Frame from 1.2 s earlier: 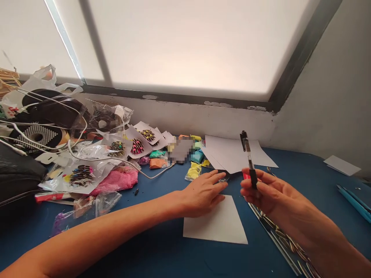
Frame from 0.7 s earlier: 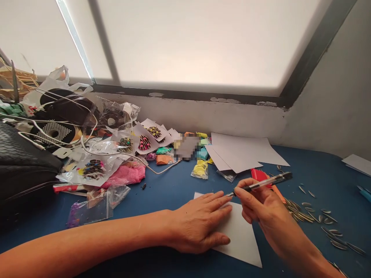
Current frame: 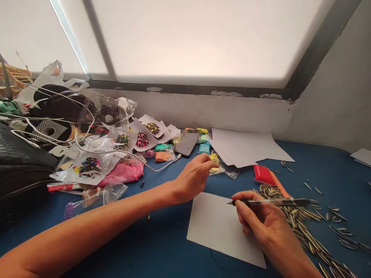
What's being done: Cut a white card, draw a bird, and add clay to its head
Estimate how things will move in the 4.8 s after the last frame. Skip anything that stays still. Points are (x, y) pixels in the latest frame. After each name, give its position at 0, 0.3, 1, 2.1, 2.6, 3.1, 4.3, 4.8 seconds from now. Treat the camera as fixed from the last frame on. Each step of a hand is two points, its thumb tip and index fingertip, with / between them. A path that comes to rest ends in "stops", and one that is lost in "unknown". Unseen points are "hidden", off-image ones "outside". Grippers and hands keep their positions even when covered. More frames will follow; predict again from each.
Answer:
black and clear pen: (271, 202) (279, 202) (285, 199) (277, 198) (230, 229) (250, 230) (306, 213) (292, 207)
small white card: (225, 229) (225, 229) (225, 229) (230, 231) (220, 227) (221, 232) (240, 185) (227, 200)
left hand: (210, 172)/(220, 169) (202, 173)/(209, 175) (213, 199)/(224, 199) (234, 227)/(227, 210) (231, 224)/(226, 217) (223, 203)/(228, 201) (223, 165)/(218, 167) (208, 173)/(217, 175)
right hand: (234, 197)/(231, 201) (238, 195)/(238, 197) (246, 189)/(242, 193) (241, 196)/(240, 199) (225, 226)/(209, 207) (236, 211)/(233, 199) (273, 186)/(281, 176) (269, 183)/(274, 176)

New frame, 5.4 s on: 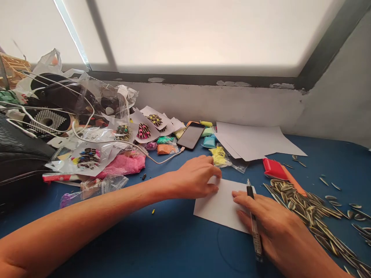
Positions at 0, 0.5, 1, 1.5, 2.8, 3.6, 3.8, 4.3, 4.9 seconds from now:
black and clear pen: (254, 220) (259, 222) (273, 195) (243, 175) (257, 178) (241, 178) (240, 180) (243, 181) (240, 179)
small white card: (227, 205) (229, 207) (232, 209) (227, 207) (225, 209) (222, 208) stops
left hand: (215, 187)/(218, 183) (211, 181)/(216, 184) (212, 183)/(218, 181) (202, 181)/(216, 180) (203, 203)/(210, 185) (204, 188)/(210, 182) (207, 177)/(210, 180) (198, 190)/(208, 184) (201, 204)/(206, 185)
right hand: (241, 210)/(232, 204) (250, 209)/(234, 201) (242, 180)/(228, 196) (215, 178)/(221, 194) (224, 177)/(228, 194) (213, 180)/(218, 196) (214, 181)/(217, 195) (214, 181)/(216, 195) (211, 184)/(212, 191)

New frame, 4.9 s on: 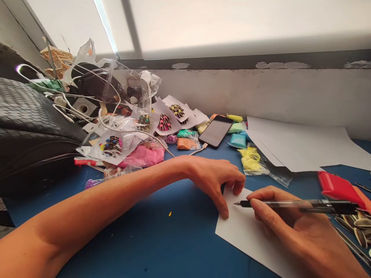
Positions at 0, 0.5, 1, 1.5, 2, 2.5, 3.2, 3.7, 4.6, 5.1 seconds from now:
left hand: (228, 221)/(235, 197) (224, 213)/(237, 196) (227, 216)/(238, 195) (228, 216)/(238, 195) (225, 211)/(237, 197) (227, 215)/(237, 198) (227, 216)/(237, 197) (230, 218)/(237, 197) (229, 216)/(236, 198) (228, 216)/(236, 196)
right hand: (247, 201)/(245, 208) (252, 196)/(246, 197) (250, 197)/(242, 196) (257, 192)/(251, 206) (254, 191)/(249, 205) (252, 194)/(247, 206) (251, 195)/(245, 203) (252, 195)/(244, 198) (251, 194)/(245, 202) (252, 195)/(247, 208)

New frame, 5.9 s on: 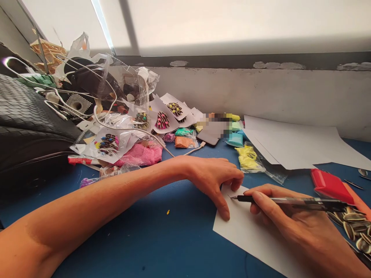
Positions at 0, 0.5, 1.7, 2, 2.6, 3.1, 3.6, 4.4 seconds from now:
black and clear pen: (290, 202) (291, 205) (311, 218) (322, 222) (326, 223) (323, 221) stops
small white card: (253, 229) (255, 231) (263, 235) stops
left hand: (226, 214)/(233, 193) (227, 214)/(233, 193) (228, 217)/(233, 193) (229, 220)/(233, 193) (232, 220)/(234, 194) (235, 225)/(245, 197) stops
right hand: (251, 192)/(250, 213) (251, 194)/(248, 212) (267, 200)/(268, 225) (274, 204)/(271, 221) (278, 206)/(270, 219) (277, 205)/(270, 213) (275, 202)/(268, 211) (277, 202)/(268, 213)

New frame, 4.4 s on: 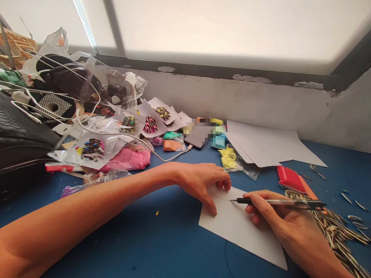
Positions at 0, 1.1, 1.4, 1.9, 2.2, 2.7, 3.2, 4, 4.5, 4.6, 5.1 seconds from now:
black and clear pen: (279, 203) (287, 202) (293, 204) (309, 210) (318, 217) (334, 230) (343, 244) (275, 225) (251, 207) (251, 207) (262, 210)
small white card: (239, 223) (240, 223) (239, 223) (240, 223) (241, 223) (240, 224) (240, 224) (236, 220) stops
left hand: (215, 217)/(227, 193) (216, 218)/(237, 195) (218, 218)/(237, 194) (217, 218)/(238, 194) (217, 219)/(238, 194) (217, 219)/(238, 194) (217, 219)/(238, 194) (211, 216)/(235, 184) (210, 214)/(235, 185) (210, 215)/(234, 185) (209, 214)/(233, 187)
right hand: (248, 193)/(243, 204) (255, 191)/(252, 201) (260, 191)/(256, 203) (269, 197)/(269, 215) (276, 201)/(281, 228) (282, 211)/(295, 242) (292, 225)/(306, 259) (240, 208)/(233, 209) (224, 196)/(221, 200) (224, 195)/(221, 199) (230, 199)/(233, 218)

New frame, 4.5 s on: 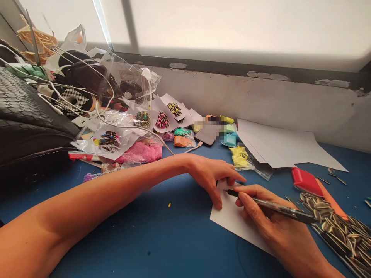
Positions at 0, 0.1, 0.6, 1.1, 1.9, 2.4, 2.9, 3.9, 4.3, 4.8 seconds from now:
black and clear pen: (268, 205) (267, 205) (280, 209) (296, 211) (315, 210) (325, 217) (298, 218) (301, 230) (330, 220) (336, 236)
small white card: (246, 217) (246, 217) (247, 218) (252, 222) (253, 221) (253, 222) (251, 220) (251, 219) (256, 217) (248, 212)
left hand: (222, 210)/(248, 184) (222, 211)/(247, 184) (222, 210)/(245, 186) (222, 212)/(245, 190) (221, 212)/(247, 191) (223, 213)/(247, 191) (223, 214)/(246, 192) (222, 214)/(246, 192) (234, 195)/(243, 189) (238, 189)/(246, 187)
right hand: (239, 193)/(234, 197) (238, 192)/(234, 196) (245, 196)/(247, 216) (262, 204)/(278, 233) (288, 211)/(294, 236) (281, 198)/(277, 218) (261, 201)/(256, 213) (257, 212)/(253, 229) (286, 200)/(267, 201) (277, 217)/(278, 229)

